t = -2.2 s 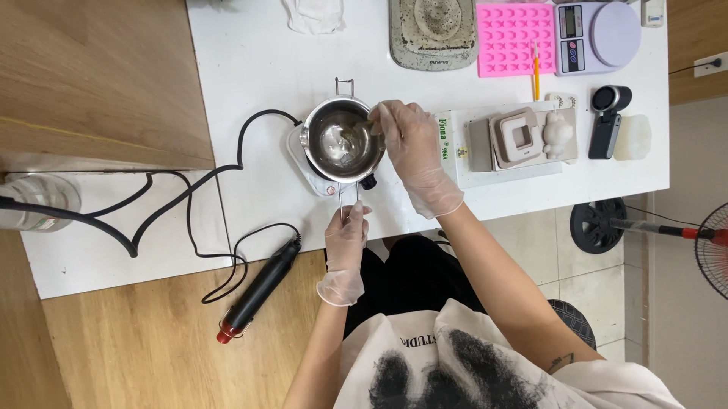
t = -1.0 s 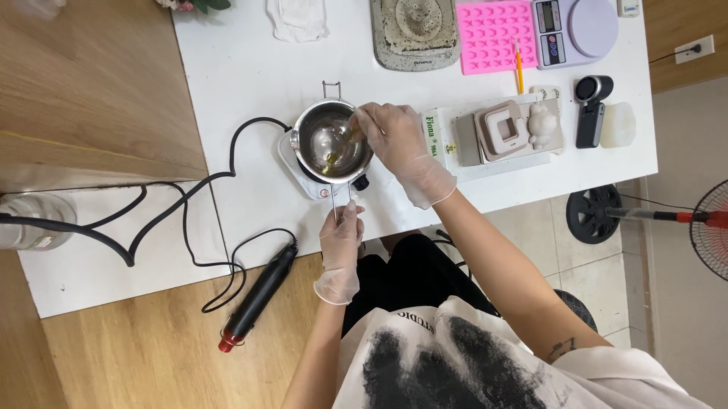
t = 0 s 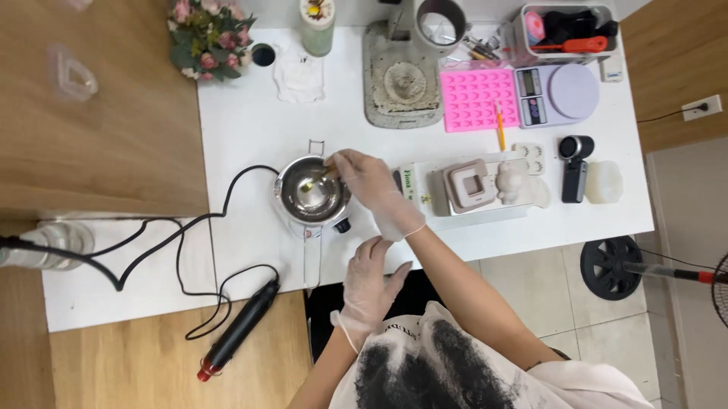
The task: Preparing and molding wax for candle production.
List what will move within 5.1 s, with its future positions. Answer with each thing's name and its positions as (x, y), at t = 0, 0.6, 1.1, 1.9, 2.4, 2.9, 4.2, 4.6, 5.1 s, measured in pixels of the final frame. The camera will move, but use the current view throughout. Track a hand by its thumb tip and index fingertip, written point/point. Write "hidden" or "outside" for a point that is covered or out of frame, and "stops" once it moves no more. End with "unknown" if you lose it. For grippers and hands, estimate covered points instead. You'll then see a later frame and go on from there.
gold long-handled spoon: (320, 178) (325, 194) (340, 187) stops
square gray-beige mold: (469, 185) (471, 187) (481, 170) (491, 185) (478, 186) (472, 184) (485, 155) stops
Fiona heating machine with perforated metal top: (464, 193) (464, 193) (464, 193) (464, 193) (464, 193) (464, 193) (449, 185) (454, 170) (484, 156)
left hand: (403, 265)/(383, 239) (472, 214)/(447, 160) (463, 201)/(458, 165) (489, 209)/(451, 164) (475, 210)/(439, 164) (467, 216)/(433, 162) (389, 195)/(381, 196) (399, 165)/(390, 172) (461, 168)/(424, 126)
right hand: (336, 159)/(329, 164) (338, 180)/(349, 178) (473, 193)/(463, 184) (532, 178)/(562, 137) outside outside (496, 202)/(484, 200) (493, 198)/(481, 200) (525, 183)/(523, 182)

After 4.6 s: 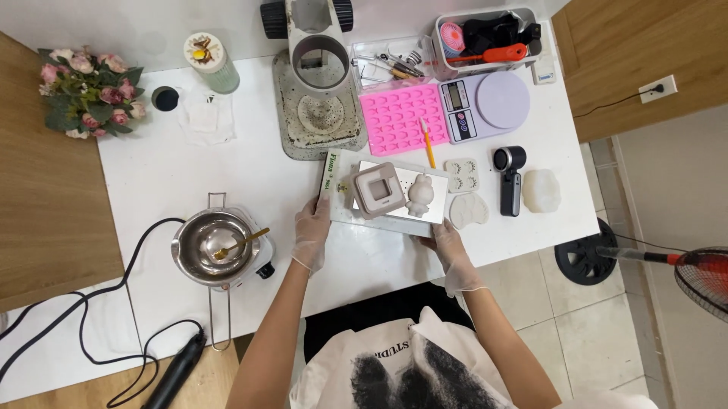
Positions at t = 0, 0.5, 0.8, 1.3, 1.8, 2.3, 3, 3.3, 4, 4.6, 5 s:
square gray-beige mold: (379, 190) (379, 190) (386, 182) (346, 195) (321, 210) (335, 263) (326, 249) (322, 247) (318, 246) stops
white bear-shaped figure mold: (420, 195) (420, 195) (420, 195) (420, 195) (420, 195) (426, 192) (477, 207) (405, 267) (361, 238) (347, 232) (346, 232)
left hand: (325, 195)/(323, 200) (372, 203)/(324, 163) (393, 215)/(377, 148) (351, 216)/(323, 159) (328, 234)/(311, 179) (351, 279)/(322, 241) (337, 267)/(313, 226) stops
right hand: (434, 216)/(427, 216) (457, 203)/(459, 200) (418, 204)/(445, 156) (431, 229)/(467, 171) (412, 244)/(454, 216) (417, 202)/(456, 170) (457, 208)/(482, 183) (394, 271)/(409, 254) (348, 244)/(363, 232) (335, 239)/(356, 232) (339, 243)/(357, 232)

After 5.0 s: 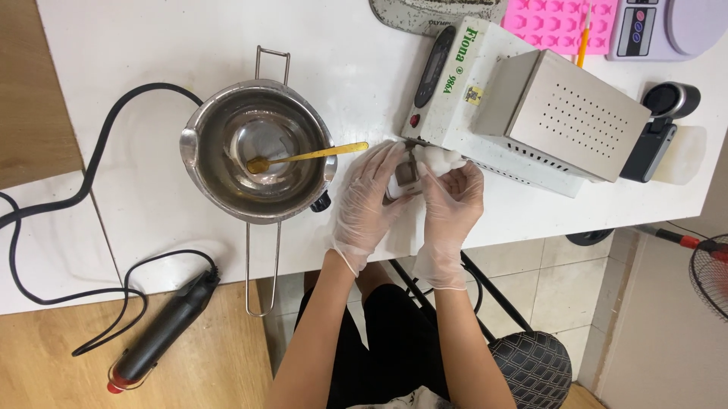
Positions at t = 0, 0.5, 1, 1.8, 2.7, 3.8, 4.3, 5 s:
white bear-shaped figure mold: (438, 159) (432, 156) (434, 157) (433, 158) (433, 155) (416, 150) (404, 153) (407, 152)
right hand: (423, 172)/(451, 162) (440, 167)/(451, 160) (443, 165)/(451, 157) (443, 164)/(447, 157) (437, 171)/(449, 154) (430, 195)/(442, 174) (419, 187)/(432, 156) (409, 173)/(419, 153)

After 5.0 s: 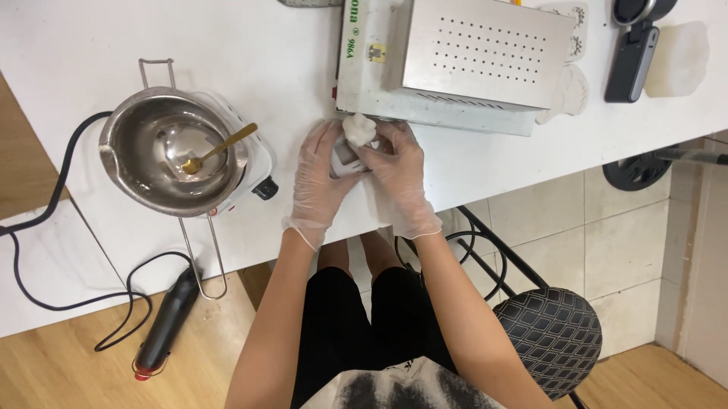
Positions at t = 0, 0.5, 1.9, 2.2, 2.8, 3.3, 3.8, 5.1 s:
white bear-shaped figure mold: (359, 130) (366, 122) (371, 115) (367, 117) (374, 119) stops
left hand: (363, 176)/(338, 122) (365, 168)/(335, 112) (362, 165)/(325, 116) (361, 165)/(326, 116) (365, 167)/(329, 116) (366, 166)/(329, 117) (364, 168)/(327, 117) (341, 172)/(302, 124)
right hand: (357, 149)/(368, 128) (359, 144)/(371, 124) (371, 136)/(378, 119) (361, 138)/(370, 117) (367, 136)/(375, 120) (369, 137)/(377, 119) (372, 133)/(381, 116) (381, 124)/(389, 128)

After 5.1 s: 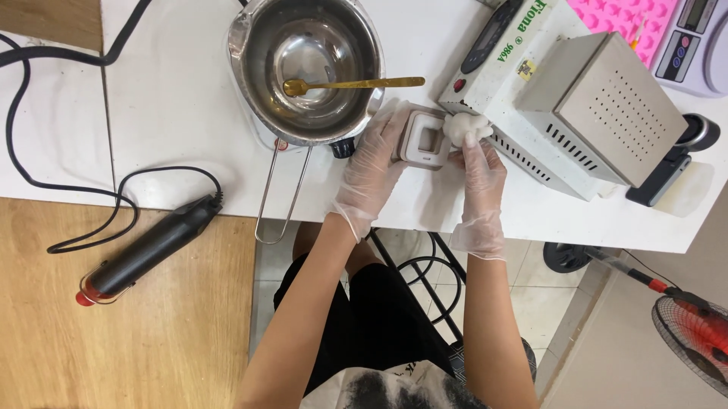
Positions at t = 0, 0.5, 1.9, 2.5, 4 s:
square gray-beige mold: (425, 140) (425, 138) (421, 136) (433, 117) (425, 124)
white bear-shaped figure mold: (466, 128) (466, 129) (463, 131) (495, 114) (495, 114)
left hand: (409, 166)/(407, 105) (413, 173)/(415, 104) (428, 174)/(413, 101) (431, 201)/(401, 140) (404, 154)/(370, 111)
right hand: (470, 137)/(462, 142) (469, 137)/(458, 143) (469, 152)/(475, 140) (494, 158)/(496, 144) (481, 164)/(485, 131)

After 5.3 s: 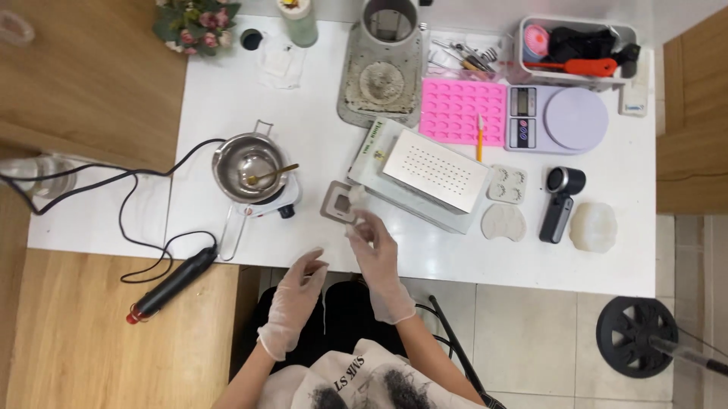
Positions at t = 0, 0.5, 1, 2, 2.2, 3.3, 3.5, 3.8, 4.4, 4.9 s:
gold long-handled spoon: (273, 174) (275, 179) (262, 163) (256, 165) (259, 159) (255, 165) (257, 161) (251, 167) (249, 157) (247, 161)
left hand: (321, 270)/(313, 249) (244, 235)/(235, 223) (257, 222)/(263, 212) (263, 217)/(273, 218) (260, 217)/(271, 220) (213, 206)/(263, 220) (205, 204)/(267, 218) (212, 196)/(272, 203) (278, 200)/(280, 187) (283, 200)/(300, 195)
right hand: (353, 231)/(360, 209) (295, 171)/(299, 168) (276, 149)/(275, 153) (266, 146)/(269, 151) (268, 143)/(272, 149) (268, 143)/(271, 150) (269, 142)/(273, 150) (266, 144)/(269, 149) stops

